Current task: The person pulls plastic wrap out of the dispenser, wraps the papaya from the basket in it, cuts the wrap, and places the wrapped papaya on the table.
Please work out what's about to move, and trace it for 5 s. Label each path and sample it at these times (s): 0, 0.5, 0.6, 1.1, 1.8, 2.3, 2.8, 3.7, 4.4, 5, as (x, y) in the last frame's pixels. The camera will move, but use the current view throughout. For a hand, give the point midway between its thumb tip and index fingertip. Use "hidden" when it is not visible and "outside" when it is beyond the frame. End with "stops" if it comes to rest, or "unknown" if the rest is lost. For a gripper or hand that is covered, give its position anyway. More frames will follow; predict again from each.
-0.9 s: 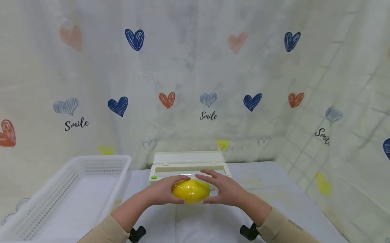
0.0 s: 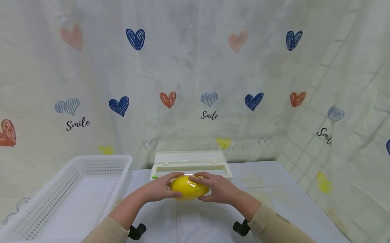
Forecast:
yellow papaya: (190, 187) (190, 184) (190, 184) (191, 181) (189, 176) (190, 166) (189, 156) (189, 146) (191, 170) (192, 204)
clear plastic wrap sheet: (190, 183) (190, 180) (190, 180) (191, 177) (189, 174) (190, 167) (189, 160) (189, 152) (191, 170) (192, 194)
left hand: (187, 185) (187, 187) (189, 187) (190, 183) (189, 177) (190, 167) (189, 157) (189, 147) (192, 172) (191, 207)
right hand: (199, 190) (199, 184) (199, 183) (199, 179) (205, 178) (206, 168) (205, 158) (206, 148) (210, 171) (206, 207)

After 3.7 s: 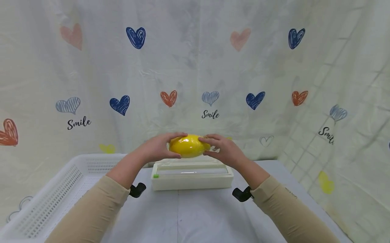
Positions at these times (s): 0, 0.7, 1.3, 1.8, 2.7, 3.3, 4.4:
yellow papaya: (190, 146) (192, 169) (192, 203) (193, 202) (192, 206) stops
clear plastic wrap sheet: (190, 152) (192, 170) (193, 194) (194, 194) (193, 198) (189, 199) (189, 200)
left hand: (190, 147) (192, 172) (192, 206) (191, 204) (191, 206) (168, 183) (164, 173)
right hand: (207, 148) (210, 171) (207, 206) (205, 204) (205, 207) (202, 198) (162, 178)

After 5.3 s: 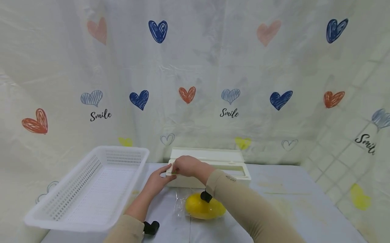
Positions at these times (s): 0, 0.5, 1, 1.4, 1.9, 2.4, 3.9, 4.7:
clear plastic wrap sheet: (199, 201) (199, 201) (199, 201) (199, 201) (199, 201) (199, 201) (207, 205) (207, 210)
green sliding cutter: hidden hidden (224, 175) (234, 175) (247, 174) (248, 178) stops
left hand: (178, 170) (179, 170) (178, 171) (178, 171) (178, 171) (178, 170) (180, 190) (177, 208)
right hand: (179, 175) (193, 175) (229, 178) (251, 179) (249, 177) (244, 180) (252, 199) (252, 220)

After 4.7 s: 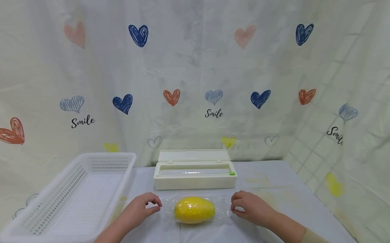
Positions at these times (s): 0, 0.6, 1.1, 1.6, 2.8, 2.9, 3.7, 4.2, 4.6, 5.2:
yellow papaya: (194, 210) (194, 210) (194, 210) (194, 210) (193, 211) (191, 213) (188, 217) stops
clear plastic wrap sheet: (195, 209) (195, 206) (195, 206) (195, 206) (193, 210) (191, 213) (187, 218) stops
left hand: (166, 209) (164, 210) (164, 208) (180, 197) (193, 212) (192, 215) (188, 202) (189, 201) (190, 206) (187, 207)
right hand: (238, 214) (234, 213) (239, 202) (222, 201) (207, 209) (205, 210) (203, 210) (206, 212) (202, 212) (200, 204)

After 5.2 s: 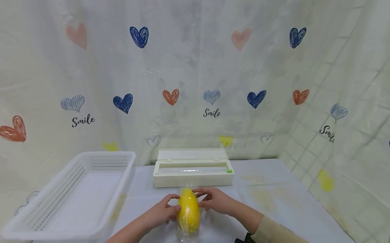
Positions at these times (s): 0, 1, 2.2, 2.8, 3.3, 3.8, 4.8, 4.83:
clear plastic wrap sheet: (188, 213) (189, 212) (190, 207) stops
left hand: (186, 203) (181, 235) (190, 220) (192, 215) (196, 210) (197, 207) (191, 203) (191, 204)
right hand: (199, 200) (206, 223) (204, 214) (203, 206) (204, 204) stops

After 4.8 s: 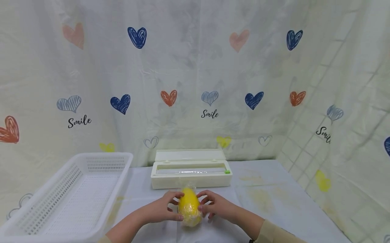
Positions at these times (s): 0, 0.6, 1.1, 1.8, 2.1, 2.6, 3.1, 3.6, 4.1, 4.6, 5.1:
right hand: (202, 204) (201, 203) (201, 207) (203, 207) (204, 203) (200, 194) (199, 195) (204, 199) (206, 202) (207, 198) (208, 198)

